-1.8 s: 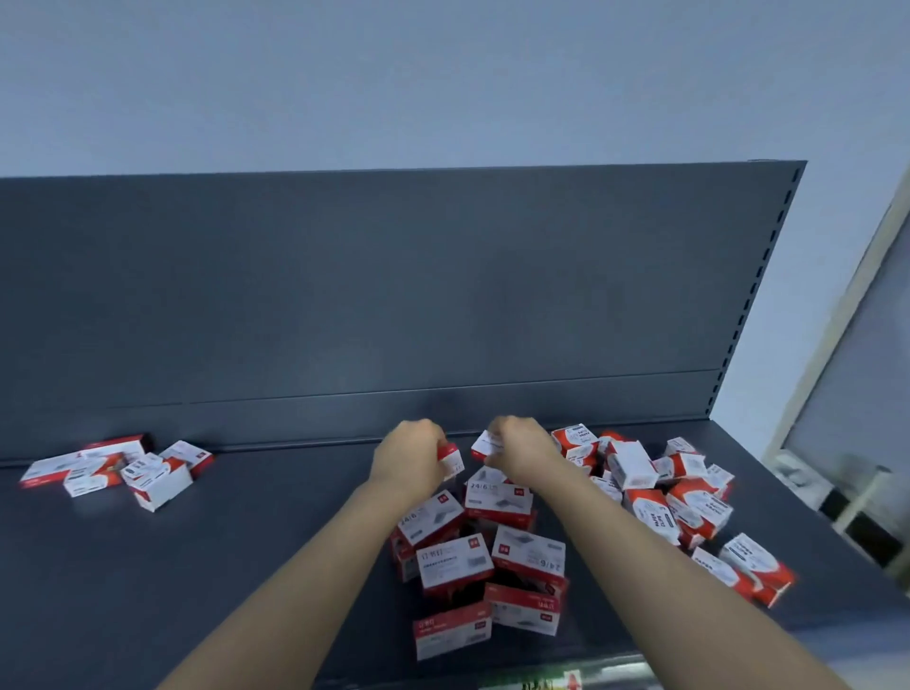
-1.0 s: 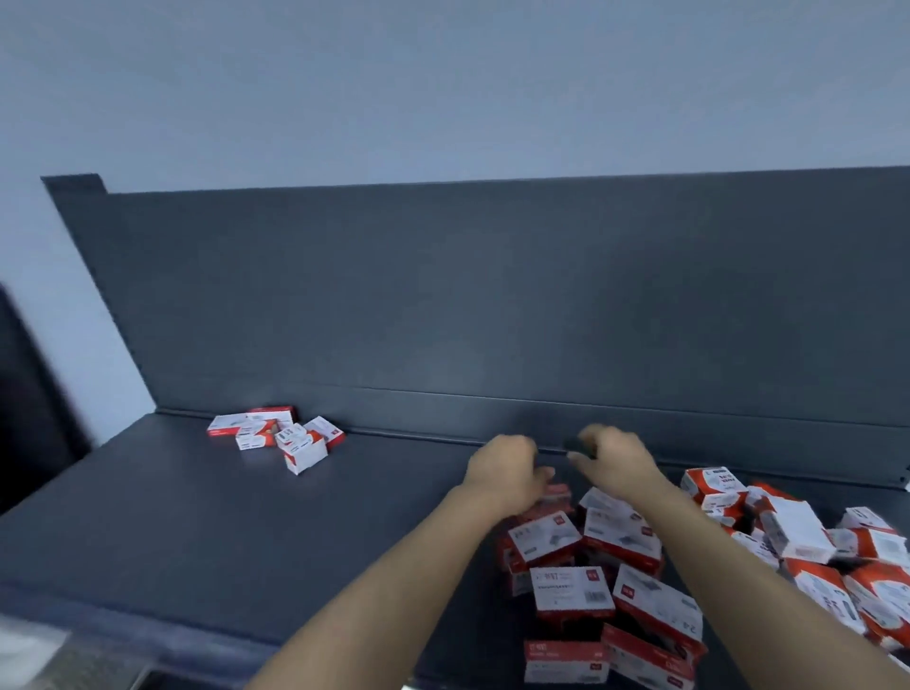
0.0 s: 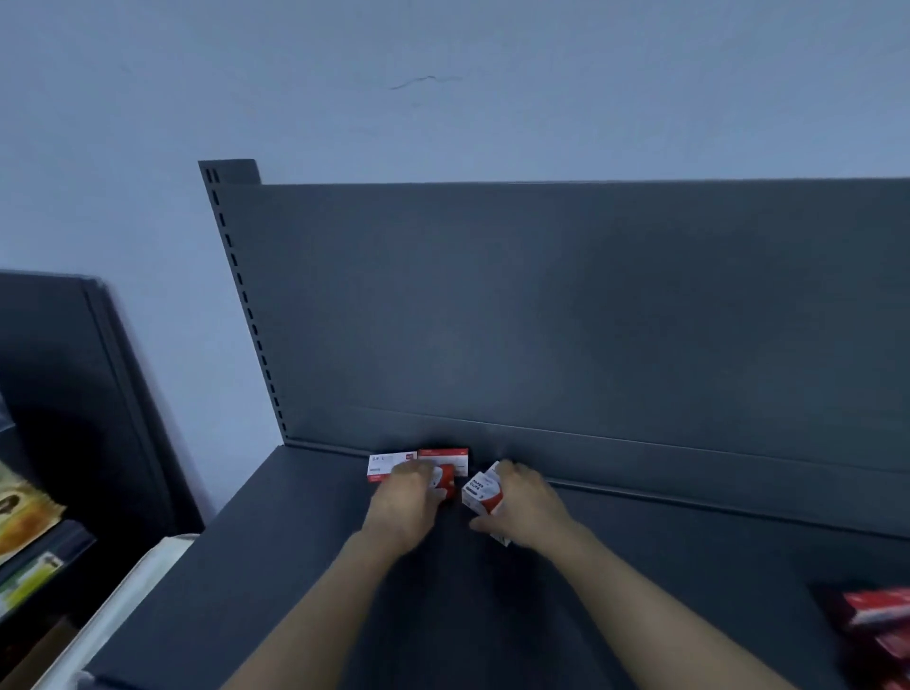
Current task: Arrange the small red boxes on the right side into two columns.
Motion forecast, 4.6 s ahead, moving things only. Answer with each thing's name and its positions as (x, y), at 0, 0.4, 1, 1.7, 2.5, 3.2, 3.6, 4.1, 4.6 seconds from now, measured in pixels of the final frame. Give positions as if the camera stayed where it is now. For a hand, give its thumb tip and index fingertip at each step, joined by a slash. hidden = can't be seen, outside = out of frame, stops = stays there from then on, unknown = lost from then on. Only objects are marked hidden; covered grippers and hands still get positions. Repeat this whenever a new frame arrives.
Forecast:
red and white staple box: (390, 465) (390, 465) (390, 465) (390, 465) (390, 465) (390, 465) (390, 465) (408, 463) (407, 469)
orange-red and white paper clip box: (442, 479) (447, 491) (525, 426) outside outside hidden hidden hidden hidden
orange-red and white paper clip box: (516, 517) (501, 511) (587, 495) outside outside hidden hidden hidden hidden
left hand: (436, 487)/(433, 471) (453, 498)/(440, 466) (545, 437)/(526, 422) outside outside outside/(858, 418) (573, 462)/(532, 406) (414, 472)/(391, 434) (411, 474)/(396, 454)
right hand: (470, 525)/(496, 479) (483, 537)/(505, 482) (588, 493)/(596, 471) outside outside outside (598, 458)/(604, 402) (465, 484)/(477, 463) (460, 483)/(468, 465)

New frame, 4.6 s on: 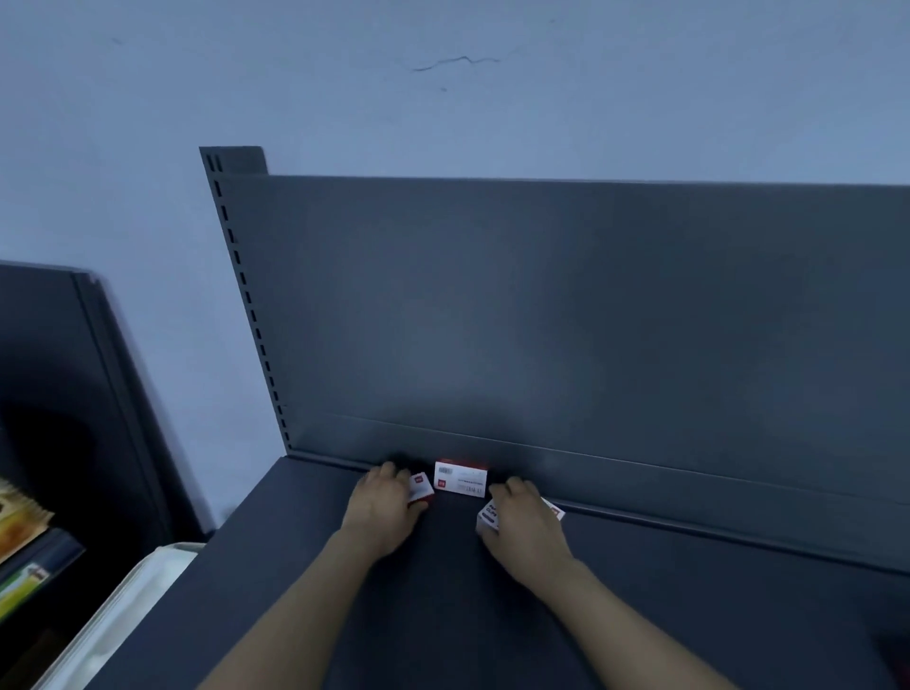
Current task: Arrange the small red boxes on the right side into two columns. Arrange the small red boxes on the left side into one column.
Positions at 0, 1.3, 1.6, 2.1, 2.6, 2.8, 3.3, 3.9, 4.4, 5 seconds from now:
red and white staple box: (461, 478) (461, 478) (461, 478) (461, 478) (461, 478) (461, 478) (461, 478) (475, 481) (477, 489) (823, 478)
red and white staple box: (550, 509) (550, 509) (550, 509) (550, 509) (550, 509) (550, 509) (550, 509) (516, 499) (524, 516) (896, 548)
red and white staple box: (419, 487) outside outside outside stops
orange-red and white paper clip box: (489, 516) outside outside outside outside stops
left hand: (425, 495)/(408, 471) outside outside outside outside outside/(887, 446) (513, 493)/(488, 446) (469, 489)/(468, 460) (470, 486)/(467, 482) (829, 480)/(818, 471)
right hand: (479, 509)/(487, 487) outside outside outside outside outside (601, 496)/(608, 457) (519, 506)/(527, 491) (536, 535)/(538, 498) outside/(892, 508)

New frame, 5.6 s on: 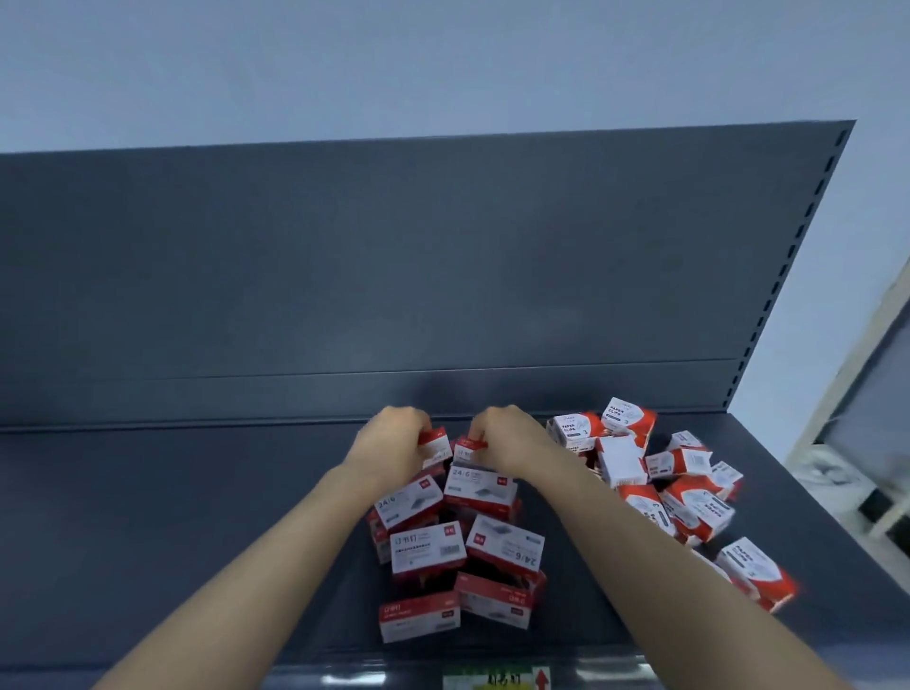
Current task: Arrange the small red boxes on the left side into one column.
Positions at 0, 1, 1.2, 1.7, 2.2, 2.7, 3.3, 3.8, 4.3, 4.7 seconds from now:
red and white staple box: (419, 617) (419, 617) (432, 613) (430, 617) (447, 625) (441, 631) stops
red and white staple box: (505, 546) (505, 546) (501, 544) (489, 575) (516, 611) (506, 603) stops
red and white staple box: (428, 549) (428, 549) (428, 549) (428, 549) (428, 549) (437, 548) (430, 574) (464, 608) (447, 608) (447, 608)
red and white staple box: (493, 600) (493, 600) (493, 600) (493, 600) (493, 600) (493, 600) (501, 599) (516, 603) (528, 600) (528, 600)
red and white staple box: hidden hidden hidden hidden hidden (452, 533) (452, 533) (452, 533) (458, 537) (448, 557)
red and white staple box: hidden hidden hidden (512, 544) (512, 544) (512, 544) (512, 544) (512, 544) (513, 545) (533, 549)
red and white staple box: (434, 447) (420, 464) stops
left hand: (421, 444)/(424, 451) (426, 608)/(420, 570) (436, 615)/(430, 587) (421, 632)/(429, 617) (448, 623)/(467, 600) (445, 582)/(433, 529) (444, 587)/(466, 540) (474, 594)/(472, 598) (454, 542)/(448, 523) (431, 548)/(455, 537)
right hand: (474, 448)/(474, 450) (505, 548)/(525, 508) (494, 550)/(509, 521) (495, 584)/(513, 566) (523, 622)/(529, 613) (478, 602)/(475, 537) (484, 618)/(503, 605) (493, 624)/(508, 600) (499, 556)/(518, 522) (526, 548)/(527, 521)

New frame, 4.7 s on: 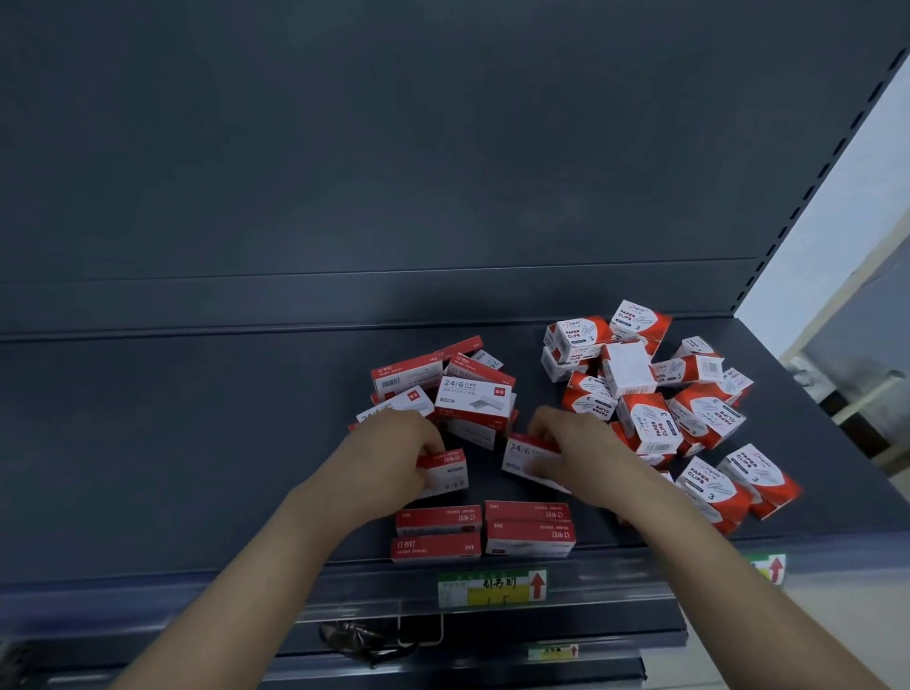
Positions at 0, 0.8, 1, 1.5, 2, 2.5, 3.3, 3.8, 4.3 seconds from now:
red and white staple box: (442, 472) (440, 499) stops
red and white staple box: (533, 461) (526, 495) stops
red and white staple box: (397, 405) (404, 408) (405, 410) (405, 410) (434, 459) (430, 483) stops
red and white staple box: (475, 398) (468, 395) (464, 393) (495, 403) (498, 478) (515, 478) stops
red and white staple box: (375, 451) (375, 451) (375, 451) (375, 451) (375, 451) (393, 414) (416, 423) (426, 467) (431, 467)
red and white staple box: hidden hidden hidden (456, 390) (456, 390) (463, 395) (484, 411) (494, 462) (508, 463)
left hand: (423, 462)/(448, 449) (426, 408)/(390, 389) (427, 414)/(387, 400) (415, 416)/(404, 400) (447, 455)/(454, 440) (411, 422)/(403, 406) (424, 406)/(428, 393) (393, 461)/(425, 463) (395, 406)/(391, 401)
right hand: (524, 459)/(524, 432) (449, 405)/(457, 352) (445, 402)/(454, 355) (473, 422)/(477, 378) (494, 474)/(486, 473) (465, 402)/(474, 372) (475, 415)/(478, 381) (502, 460)/(491, 454) (491, 411)/(493, 404)

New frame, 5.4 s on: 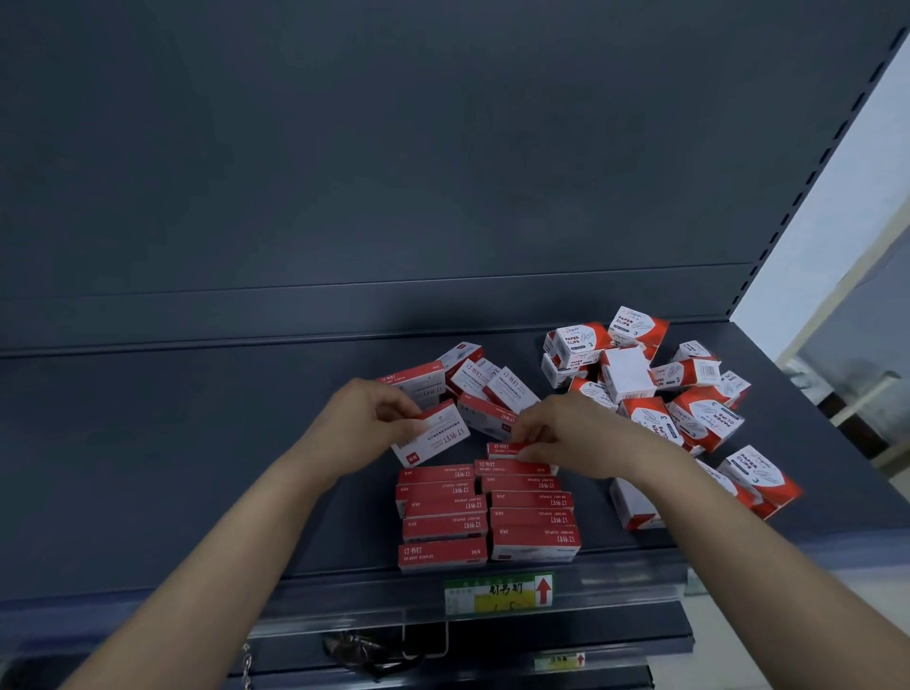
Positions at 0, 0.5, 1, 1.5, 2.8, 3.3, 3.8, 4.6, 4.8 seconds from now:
red and white staple box: (431, 434) (453, 407) (428, 440) (441, 457) stops
red and white staple box: (415, 380) (415, 380) (415, 380) (415, 380) (428, 375) (418, 380) (443, 435) (434, 444) (434, 444)
red and white staple box: (513, 391) (513, 391) (513, 391) (513, 391) (508, 394) (509, 381) (497, 427) (514, 428) (514, 428)
red and white staple box: (399, 396) (399, 396) (399, 396) (399, 396) (399, 396) (399, 396) (399, 396) (428, 370) (439, 400)
red and white staple box: (473, 380) (473, 380) (473, 380) (473, 380) (473, 380) (473, 380) (473, 380) (491, 387) (510, 404)
left hand: (426, 425)/(426, 423) (438, 404)/(445, 398) (378, 433)/(388, 413) (424, 450)/(441, 453) (439, 396)/(438, 396) (409, 404)/(407, 392) (434, 420)/(443, 425) (426, 372)/(434, 364) (444, 396)/(451, 384)
right hand: (514, 451)/(507, 444) (444, 420)/(447, 396) (429, 437)/(425, 421) (522, 431)/(530, 434) (504, 397)/(506, 387) (493, 399)/(517, 375) (502, 423)/(496, 416) (482, 396)/(490, 372) (498, 399)/(494, 387)

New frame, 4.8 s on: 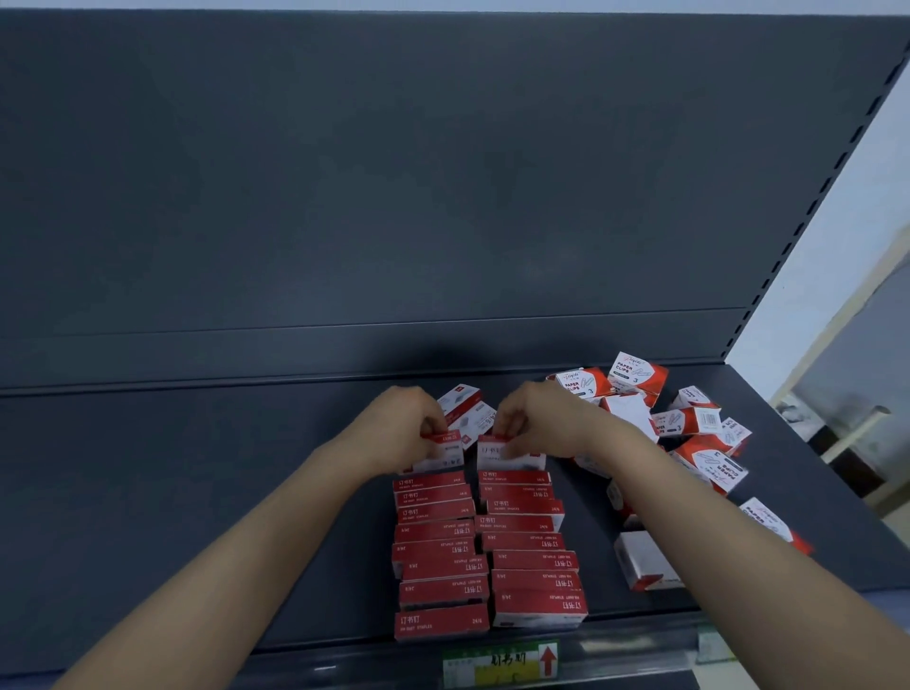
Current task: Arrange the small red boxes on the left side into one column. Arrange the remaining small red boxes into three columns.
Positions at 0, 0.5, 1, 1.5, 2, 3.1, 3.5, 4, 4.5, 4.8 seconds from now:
red and white staple box: (434, 551) (434, 551) (434, 551) (434, 551) (434, 551) (440, 549) (439, 551) (442, 550) (442, 550) (460, 554)
red and white staple box: (435, 531) (435, 531) (435, 531) (435, 531) (435, 531) (440, 530) (439, 533) (441, 532) (442, 531) (466, 537)
red and white staple box: (437, 512) (437, 512) (437, 512) (437, 512) (437, 512) (441, 511) (439, 516) (439, 516) (441, 514) (471, 521)
red and white staple box: (438, 452) (429, 473) (429, 473) (429, 473) (429, 473) (437, 476) (436, 482) (437, 482) (439, 481) hidden
red and white staple box: (510, 454) (512, 467) (512, 467) (512, 467) (512, 467) (507, 464) (505, 464) (507, 465) (506, 467) (519, 475)
red and white staple box: (458, 400) (455, 402) (451, 395) (459, 400) (428, 405) (435, 458) (434, 464) (435, 465) (437, 464) hidden
red and white staple box: (475, 421) (475, 421) (465, 416) (469, 427) (483, 437) (506, 452) (504, 452) (504, 454) (504, 456) (520, 464)
left hand: (443, 445)/(449, 430) (452, 381)/(458, 356) (460, 415)/(442, 402) (457, 417)/(446, 388) (429, 407)/(432, 389) (398, 439)/(443, 467) (379, 462)/(413, 465) (393, 465)/(442, 495) (402, 450)/(450, 475) (500, 460)/(502, 438)
right hand: (498, 448)/(493, 434) (490, 407)/(487, 392) (465, 431)/(460, 398) (474, 439)/(466, 406) (480, 449)/(485, 427) (539, 443)/(535, 431) (552, 458)/(521, 464) (538, 454)/(528, 454) (536, 458)/(533, 440) (599, 488)/(591, 458)

